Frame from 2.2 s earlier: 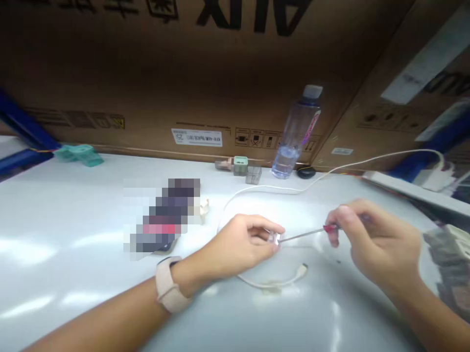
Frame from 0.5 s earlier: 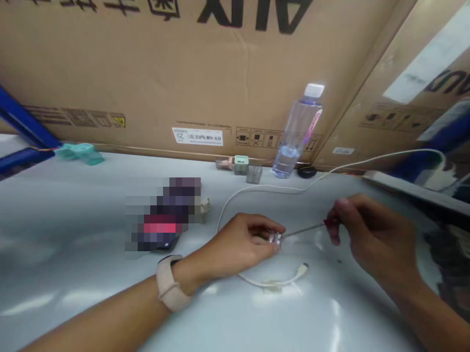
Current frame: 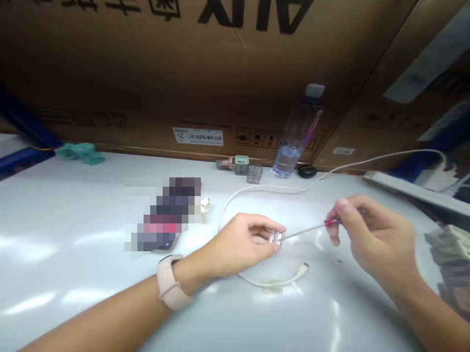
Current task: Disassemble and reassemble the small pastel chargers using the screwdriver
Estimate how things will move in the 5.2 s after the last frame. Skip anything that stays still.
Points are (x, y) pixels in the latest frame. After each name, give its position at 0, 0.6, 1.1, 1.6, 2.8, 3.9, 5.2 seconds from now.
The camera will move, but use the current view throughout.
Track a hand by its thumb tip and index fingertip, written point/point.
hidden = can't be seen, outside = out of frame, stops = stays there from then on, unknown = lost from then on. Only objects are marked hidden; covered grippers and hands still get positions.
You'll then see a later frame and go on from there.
left hand: (286, 251)/(288, 235) (284, 249)/(288, 235) (284, 250)/(288, 236) (282, 242)/(287, 237) (278, 243)/(286, 237) (278, 247)/(288, 236) (274, 240)/(281, 229)
right hand: (333, 198)/(330, 223) (330, 198)/(330, 223) (330, 197)/(330, 223) (328, 200)/(328, 225) (328, 206)/(328, 231) (323, 214)/(322, 227) (315, 212)/(323, 228)

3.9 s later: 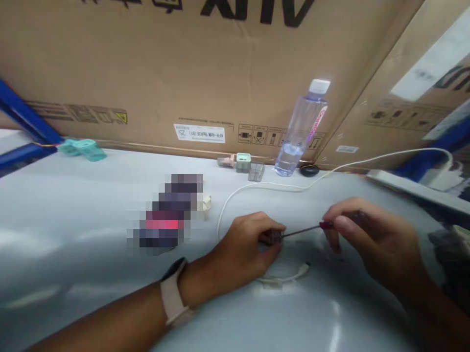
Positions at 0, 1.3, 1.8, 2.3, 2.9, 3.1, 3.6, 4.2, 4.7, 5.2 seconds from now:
screwdriver with red and purple handle: (323, 225) (324, 224) (321, 225) (318, 221) (316, 224) (317, 225) (314, 217) (316, 222) stops
small clear charger body: (275, 236) (273, 231) (271, 231) (269, 230) (267, 229) (267, 229) (266, 226) stops
left hand: (281, 246)/(291, 235) (277, 239)/(284, 227) (274, 238)/(282, 227) (273, 237)/(282, 226) (269, 235)/(279, 224) (268, 234)/(279, 225) (269, 233)/(277, 220) (270, 232)/(278, 218) (270, 232)/(278, 219) (274, 233)/(281, 218)
right hand: (328, 213)/(327, 226) (321, 211)/(328, 228) (326, 207)/(330, 238) (320, 210)/(323, 219) (321, 211)/(339, 241) (322, 206)/(337, 239) (324, 214)/(317, 215) (316, 217)/(324, 231) (322, 217)/(319, 217) (319, 220)/(322, 225)

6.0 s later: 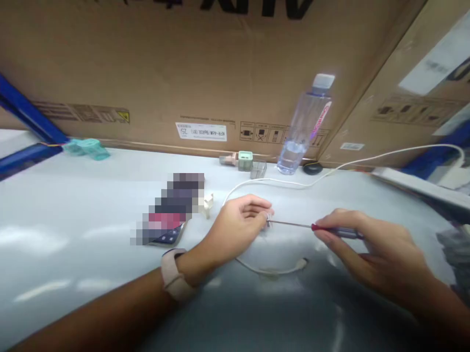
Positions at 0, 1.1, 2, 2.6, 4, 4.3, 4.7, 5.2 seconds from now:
small clear charger body: (266, 219) (266, 220) (267, 219) (265, 220) (269, 223) (269, 223) (271, 225) (272, 229)
left hand: (270, 213)/(272, 208) (274, 230)/(277, 216) (274, 228)/(278, 215) (272, 230)/(278, 216) (275, 234)/(280, 218) (278, 234)/(281, 218) (279, 235)/(282, 221) (279, 239)/(284, 225)
right hand: (322, 230)/(319, 233) (320, 224)/(317, 228) (322, 219)/(322, 226) (315, 223)/(314, 229) (316, 215)/(322, 234) (324, 220)/(314, 216) (319, 221)/(315, 222) (315, 211)/(327, 235)

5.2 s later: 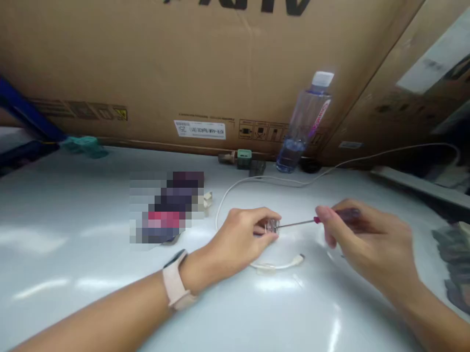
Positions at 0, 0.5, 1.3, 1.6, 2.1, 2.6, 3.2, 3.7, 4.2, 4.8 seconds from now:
screwdriver with red and purple handle: (318, 220) (326, 216) (335, 241) (336, 230) (325, 236) (330, 233) (324, 238) (324, 241) (331, 243) (333, 239)
small clear charger body: (271, 226) (271, 224) (271, 223) (272, 226) (272, 227) (272, 228) (272, 227) (272, 228) (275, 235) (275, 240)
left hand: (277, 237)/(282, 222) (275, 233)/(281, 220) (276, 234)/(282, 219) (277, 237)/(285, 224) (277, 236)/(285, 225) (278, 238)/(285, 225) (278, 237)/(286, 225) (279, 237)/(286, 225) (279, 244)/(287, 234) (286, 254)/(291, 235)
right hand: (313, 208)/(325, 231) (328, 203)/(332, 225) (327, 218)/(346, 250) (334, 202)/(343, 233) (317, 215)/(333, 244) (325, 209)/(347, 242) (311, 217)/(338, 247) (314, 223)/(328, 246) (318, 222)/(333, 247) (322, 218)/(346, 247)

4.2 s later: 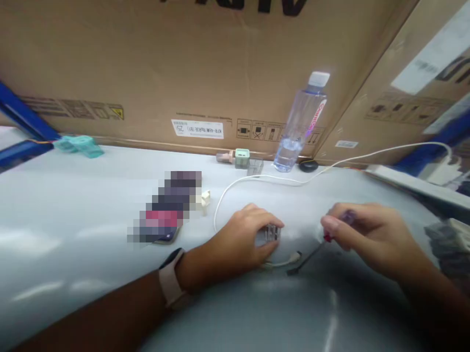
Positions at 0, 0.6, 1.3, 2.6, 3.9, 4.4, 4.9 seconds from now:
left hand: (276, 242)/(284, 232) (283, 252)/(288, 233) (152, 172)/(176, 155) (165, 176)/(182, 159) (169, 174)/(186, 160) (170, 179)/(186, 162) (195, 176)/(205, 167)
right hand: (314, 219)/(329, 243) (318, 215)/(341, 244) (323, 213)/(349, 248) (324, 213)/(349, 247) (321, 212)/(341, 245) (321, 213)/(346, 247) (322, 210)/(346, 245)

